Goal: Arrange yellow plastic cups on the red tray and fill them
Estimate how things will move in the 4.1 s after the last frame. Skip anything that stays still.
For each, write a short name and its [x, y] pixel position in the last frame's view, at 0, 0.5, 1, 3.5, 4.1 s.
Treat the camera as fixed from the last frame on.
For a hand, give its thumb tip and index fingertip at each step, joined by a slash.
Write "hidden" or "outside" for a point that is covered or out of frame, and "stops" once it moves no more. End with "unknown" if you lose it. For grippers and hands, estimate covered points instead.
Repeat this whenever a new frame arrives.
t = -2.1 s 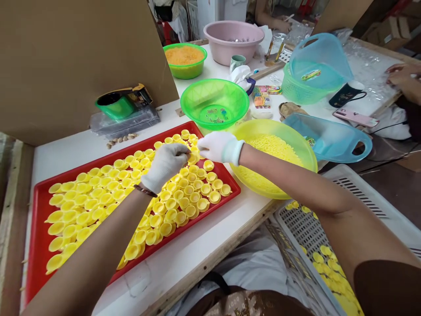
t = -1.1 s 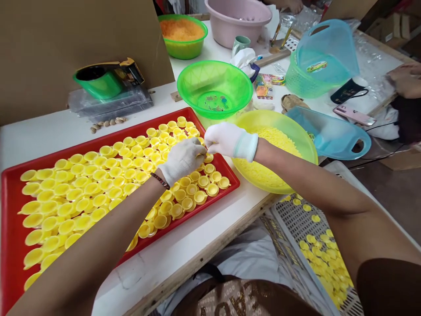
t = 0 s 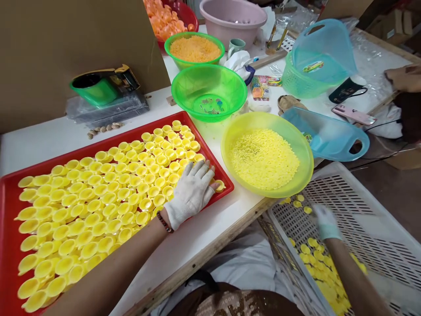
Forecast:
left hand: [216, 182]/[215, 173] [204, 167]/[204, 165] [198, 175]/[201, 163] [191, 171]/[189, 166] [192, 173]/[185, 165]

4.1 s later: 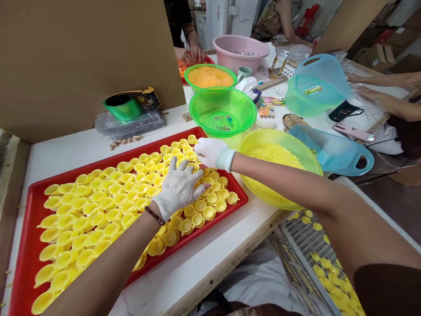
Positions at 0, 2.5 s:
left hand: [209, 184]/[201, 176] [195, 181]/[191, 180]
right hand: [198, 155]/[198, 156] [341, 192]/[330, 189]

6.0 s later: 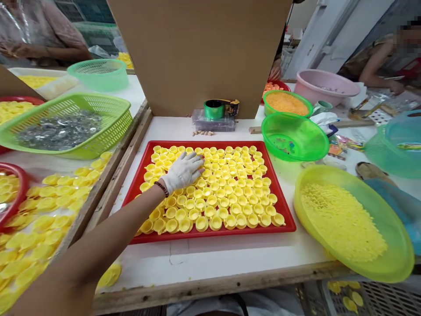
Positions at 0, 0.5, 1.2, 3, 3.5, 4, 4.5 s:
yellow plastic cup: hidden [285, 187] [198, 153] hidden hidden hidden hidden
yellow plastic cup: hidden hidden hidden hidden hidden [418, 204] [238, 169]
left hand: [203, 168]/[205, 163] [199, 173]/[202, 163] [197, 175]/[197, 165] [255, 235]/[252, 212] [242, 204]/[236, 189] [246, 201]/[243, 186] [242, 202]/[238, 188]

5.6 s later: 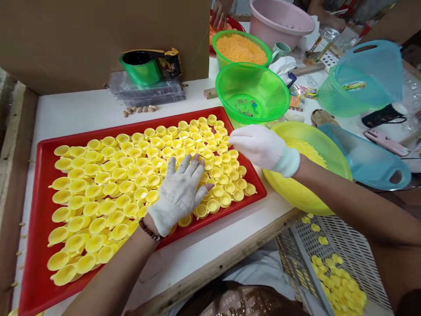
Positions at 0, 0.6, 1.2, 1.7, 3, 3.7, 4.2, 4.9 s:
handful of yellow beads: hidden hidden hidden [308, 156] [247, 153] hidden hidden hidden
left hand: [210, 184]/[204, 166] [214, 183]/[208, 161] [329, 229]/[326, 206] [327, 251]/[320, 241] [204, 161]/[220, 161] [191, 158]/[212, 158] [190, 158]/[210, 157] [190, 159]/[214, 158]
right hand: [234, 144]/[227, 147] [271, 170]/[270, 158] [275, 178]/[279, 180] [293, 144]/[298, 154] [254, 128]/[246, 146] [247, 109]/[240, 128] [238, 114]/[235, 138] [258, 135]/[251, 157]

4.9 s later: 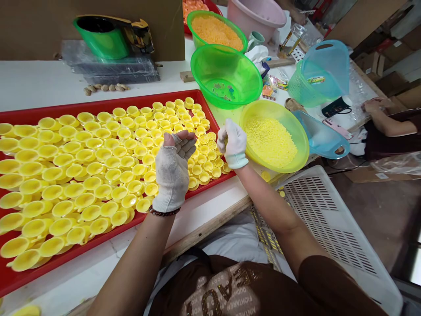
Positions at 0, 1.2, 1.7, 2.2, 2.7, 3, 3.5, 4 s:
left hand: [161, 130]/[188, 135] [166, 131]/[190, 136] [175, 132]/[193, 138] [196, 139]/[204, 142] [189, 136]/[199, 139] [186, 135]/[197, 138] [188, 137]/[197, 139] [184, 136]/[194, 137]
right hand: [230, 114]/[225, 137] [228, 132]/[228, 151] [247, 146]/[251, 145] [260, 111]/[260, 129] [228, 138]/[225, 153] [227, 138]/[226, 155] [231, 125]/[229, 146] [223, 124]/[226, 146]

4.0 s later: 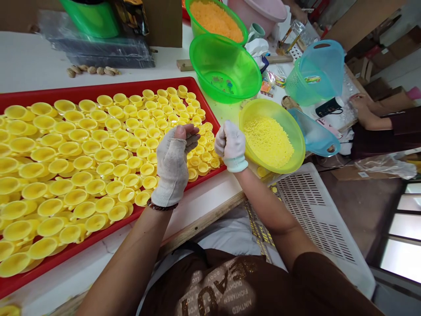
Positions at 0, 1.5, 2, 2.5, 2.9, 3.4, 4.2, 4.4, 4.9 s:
handful of yellow beads: hidden hidden hidden [220, 125] [205, 122] [201, 120] [195, 116] [194, 126] [193, 116]
left hand: [182, 125]/[192, 128] [143, 148]/[154, 143] [156, 151]/[164, 145] [153, 151]/[161, 145] [150, 152]/[161, 146] [148, 152]/[158, 146] stops
right hand: [224, 115]/[225, 139] [256, 103]/[259, 124] [249, 130]/[257, 136] [219, 89]/[217, 118] [205, 91]/[203, 115] unknown

